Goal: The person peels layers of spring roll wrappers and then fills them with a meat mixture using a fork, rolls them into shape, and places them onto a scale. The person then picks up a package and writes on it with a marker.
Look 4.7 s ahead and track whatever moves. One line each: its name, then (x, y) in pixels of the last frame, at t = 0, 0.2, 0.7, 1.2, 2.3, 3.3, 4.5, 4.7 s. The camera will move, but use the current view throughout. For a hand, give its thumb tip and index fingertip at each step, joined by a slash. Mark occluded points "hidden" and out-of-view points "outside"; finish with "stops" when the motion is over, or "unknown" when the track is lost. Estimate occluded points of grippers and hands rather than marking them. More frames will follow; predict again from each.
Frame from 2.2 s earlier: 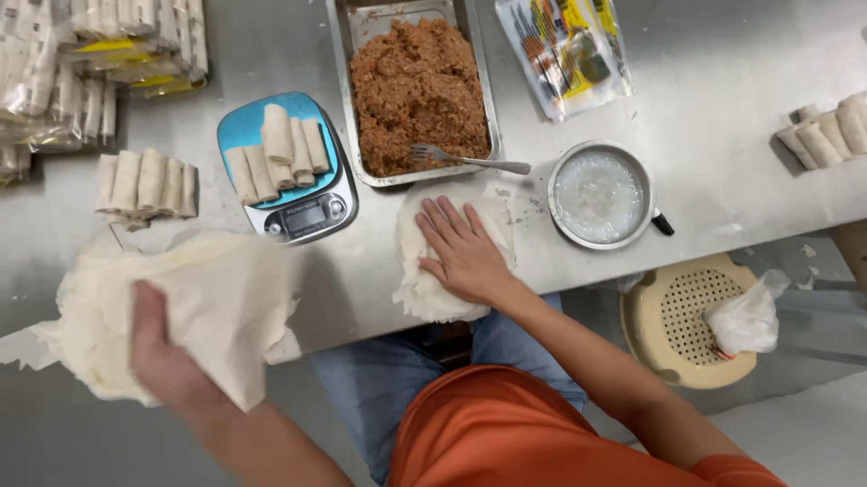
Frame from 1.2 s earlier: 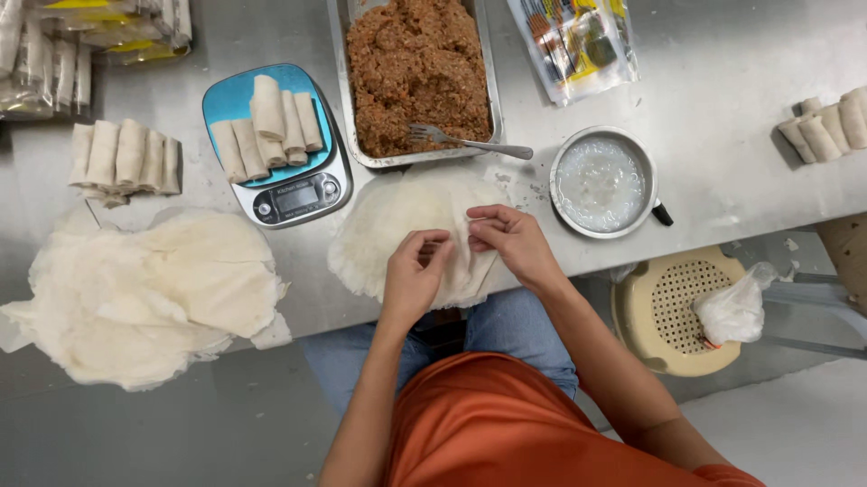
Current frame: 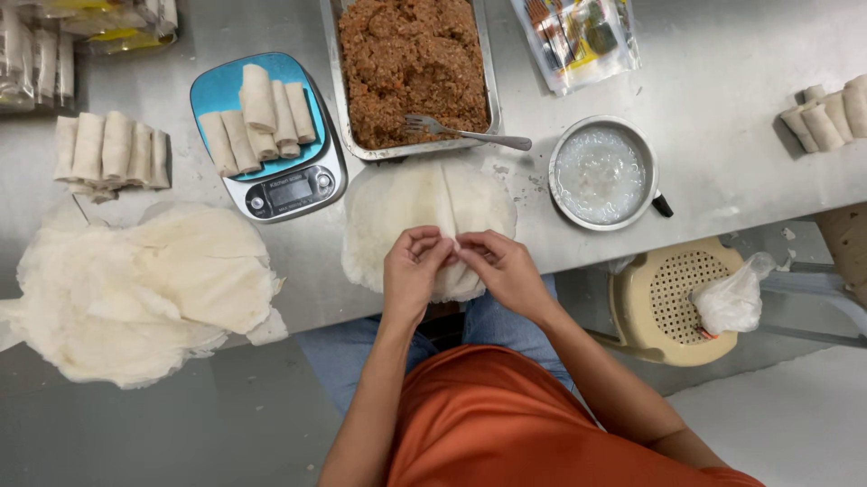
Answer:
stack of spring roll wrappers: (427, 227) (428, 228) (426, 223) (446, 219) (452, 240) (453, 227) (140, 287) (140, 287)
spring roll wrapper: hidden hidden hidden hidden hidden hidden (460, 311) (431, 229)
left hand: (449, 249)/(441, 237) (432, 232)/(423, 216) (457, 268)/(460, 263) (421, 226)/(417, 220) (429, 222)/(436, 211) (462, 225)/(465, 254) (454, 261)/(447, 274) (408, 208)/(391, 181)
right hand: (462, 261)/(456, 243) (473, 256)/(475, 229) (472, 250)/(475, 225) (482, 243)/(474, 231) (446, 211)/(442, 206) (483, 215)/(467, 207) (452, 249)/(447, 254) (478, 155)/(485, 138)

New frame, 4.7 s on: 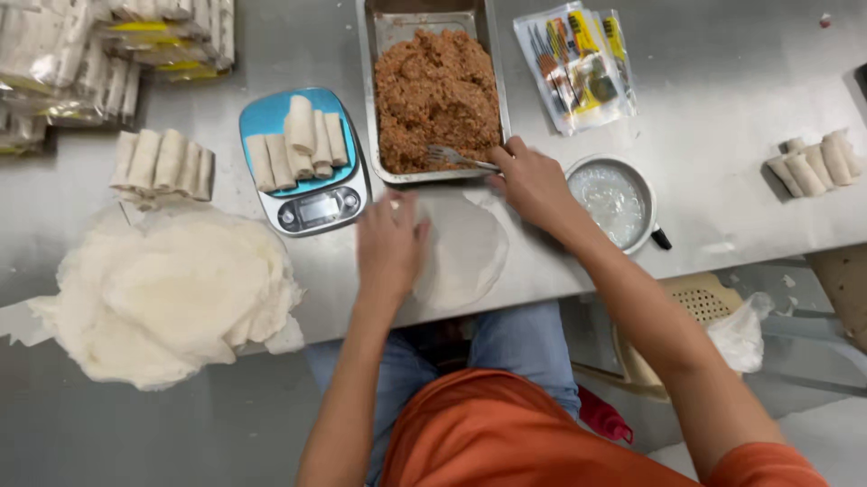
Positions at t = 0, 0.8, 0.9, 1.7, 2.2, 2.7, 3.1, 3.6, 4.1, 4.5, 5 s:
metal fork: (477, 162) (486, 198) (487, 249) (477, 161) stops
spring roll wrapper: (447, 250) (448, 254) (445, 256) (443, 240) (442, 238) (430, 241) (448, 251) (448, 242) (447, 231) (451, 227) (460, 265)
left hand: (427, 230)/(413, 204) (470, 315)/(433, 255) (467, 320)/(423, 257) (446, 273)/(449, 270) (451, 284)/(458, 268) (402, 283)/(410, 267) (441, 293)/(459, 261) (441, 265)/(447, 260) (439, 257)/(445, 242) (439, 256)/(452, 235) (452, 294)/(459, 273)
right hand: (492, 185)/(499, 171) (515, 207)/(510, 204) (516, 261)/(509, 256) (471, 219)/(466, 216) (469, 269)/(462, 267) (464, 281)/(445, 263) (472, 288)/(466, 285) (461, 274)/(462, 269) (461, 250)/(460, 241) (459, 247)/(455, 236) (538, 242)/(579, 200)

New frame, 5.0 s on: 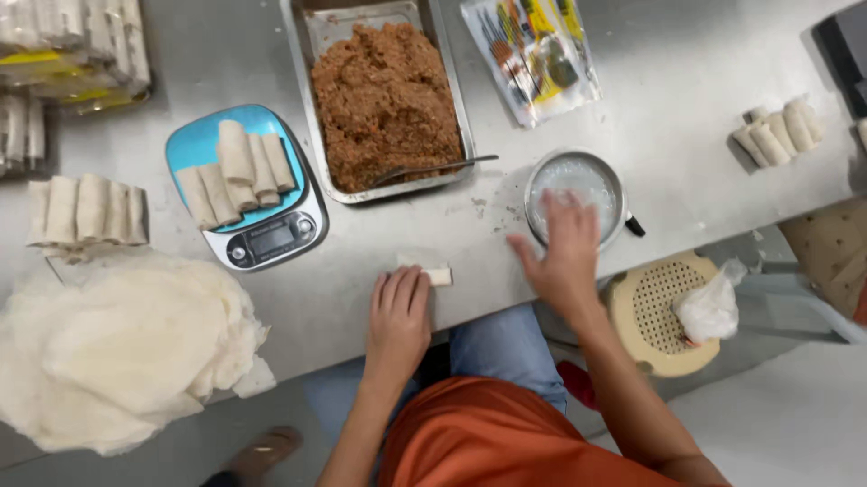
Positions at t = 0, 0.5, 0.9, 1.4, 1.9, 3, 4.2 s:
metal fork: (435, 166) (435, 166) (435, 166) (435, 166) (435, 166) (435, 166) (445, 144)
spring roll wrapper: (429, 276) (424, 275) (422, 255) (420, 248) (184, 184) hidden hidden
spring roll wrapper: hidden hidden hidden hidden hidden (200, 317) (415, 259)
left hand: (424, 307)/(429, 285) (409, 305)/(426, 282) (408, 280)/(419, 265) (405, 282)/(413, 261) (202, 208)/(203, 196) (186, 306)/(204, 308) (410, 314)/(429, 288)
right hand: (507, 244)/(545, 197) (427, 272)/(418, 246) (433, 279)/(429, 272) (417, 257)/(410, 247) (417, 265)/(404, 254) (395, 328)/(390, 257) (467, 159)/(463, 158)

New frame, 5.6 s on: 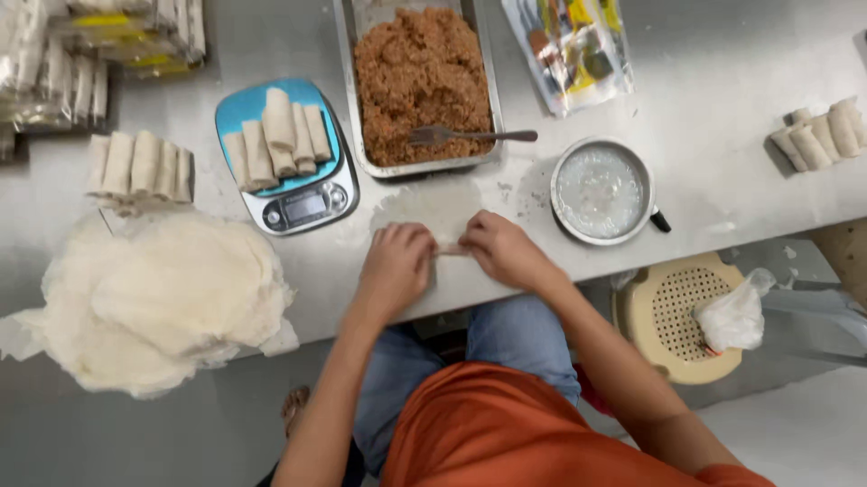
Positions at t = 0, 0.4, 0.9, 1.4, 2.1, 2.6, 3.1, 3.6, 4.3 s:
spring roll wrapper: (439, 230) (432, 220) (449, 231) (450, 225) (459, 236) (463, 245) (457, 236) (460, 213) (224, 152)
left hand: (429, 263)/(432, 259) (443, 267)/(450, 252) (434, 282)/(450, 251) (440, 245)/(446, 242) (440, 269)/(450, 254) (444, 266)/(456, 255) (446, 242)/(447, 242) (446, 227)/(452, 223) (232, 165)/(208, 168)
right hand: (471, 255)/(468, 254) (462, 259)/(443, 248) (469, 275)/(456, 271) (462, 256)/(461, 252) (480, 268)/(471, 251) (460, 268)/(456, 218) (466, 248)/(470, 240) (475, 219)/(464, 212) (441, 230)/(431, 220)

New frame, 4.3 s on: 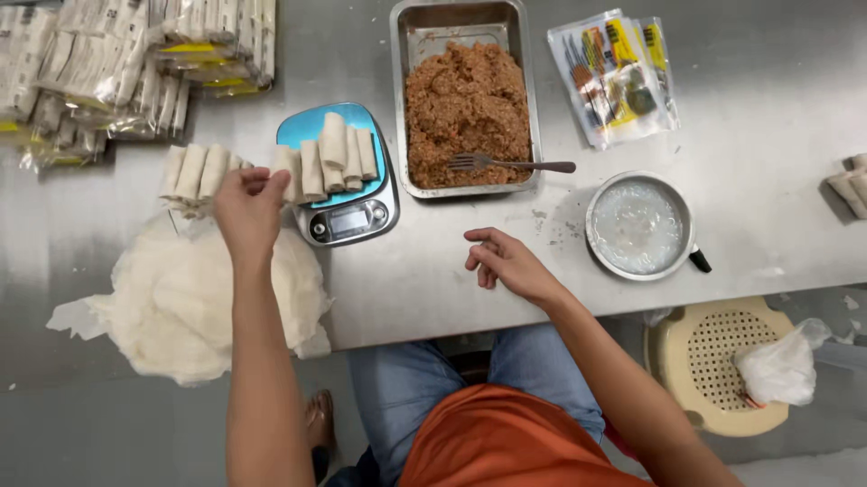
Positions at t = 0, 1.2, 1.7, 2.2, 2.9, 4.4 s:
metal fork: (511, 164) (511, 164) (511, 164) (538, 155) (514, 271) (518, 175)
spring roll wrapper: hidden (475, 313) (470, 252) (470, 264) (455, 269) (438, 255)
left hand: (288, 180)/(267, 181) (455, 314)/(449, 285) (410, 293)/(436, 288) (435, 280)/(434, 261) (469, 322)/(426, 257) (416, 301)/(425, 283)
right hand: (475, 255)/(466, 243) (490, 264)/(492, 266) (537, 273)/(517, 279) (564, 165)/(554, 166) (543, 281)/(532, 280) (474, 295)/(452, 282)

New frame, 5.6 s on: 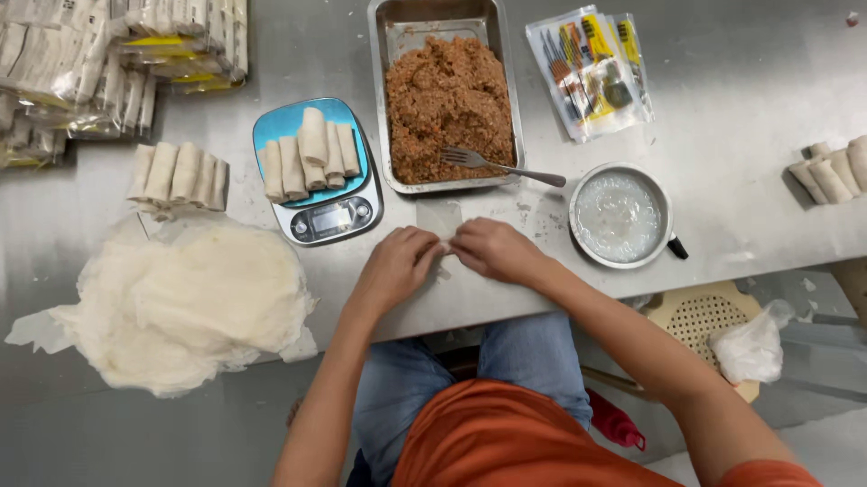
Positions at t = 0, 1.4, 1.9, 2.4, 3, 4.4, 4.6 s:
spring roll wrapper: (442, 237) (441, 259) (449, 255) (448, 234) (268, 91) hidden hidden
spring roll wrapper: hidden hidden hidden hidden hidden (446, 264) (444, 241)
left hand: (443, 255)/(443, 252) (448, 283)/(452, 264) (433, 274)/(434, 261) (433, 249)/(440, 239) (283, 120)/(271, 115) (403, 276)/(411, 253) (429, 297)/(447, 281)
right hand: (454, 258)/(456, 256) (438, 270)/(420, 232) (457, 268)/(463, 257) (456, 236)/(454, 236) (453, 238)/(442, 224) (475, 247)/(468, 246) (511, 251)/(482, 249)

